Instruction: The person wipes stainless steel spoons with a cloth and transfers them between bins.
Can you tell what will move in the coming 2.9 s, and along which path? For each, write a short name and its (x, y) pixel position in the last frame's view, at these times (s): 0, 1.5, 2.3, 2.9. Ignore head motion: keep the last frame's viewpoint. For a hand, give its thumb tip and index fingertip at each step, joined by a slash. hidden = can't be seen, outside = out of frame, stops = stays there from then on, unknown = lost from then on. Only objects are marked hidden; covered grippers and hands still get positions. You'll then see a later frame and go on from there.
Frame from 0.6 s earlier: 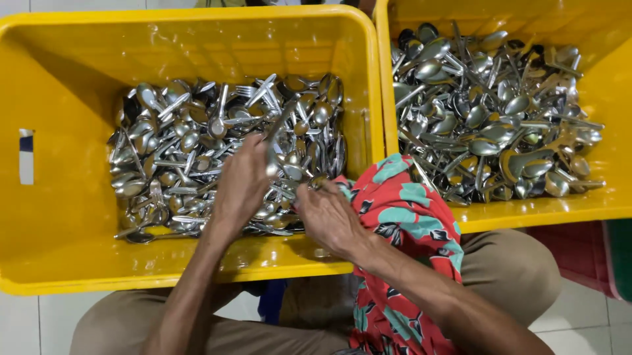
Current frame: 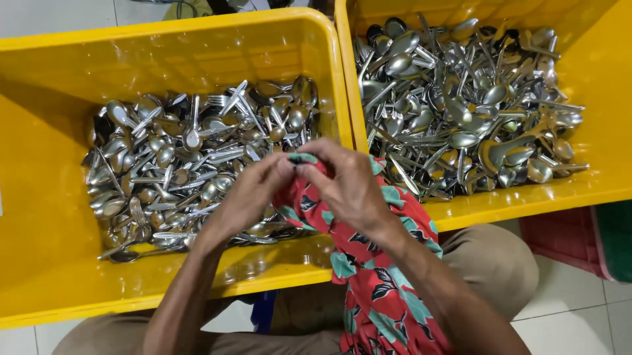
red floral cloth: (380, 261) (377, 230) (375, 277) (373, 263)
left hand: (283, 160)/(302, 169) (292, 129)/(298, 119) (253, 189)/(254, 194) (252, 198)/(255, 200)
right hand: (299, 167)/(298, 155) (373, 132)/(370, 128) (301, 155)/(301, 131) (291, 153)/(281, 127)

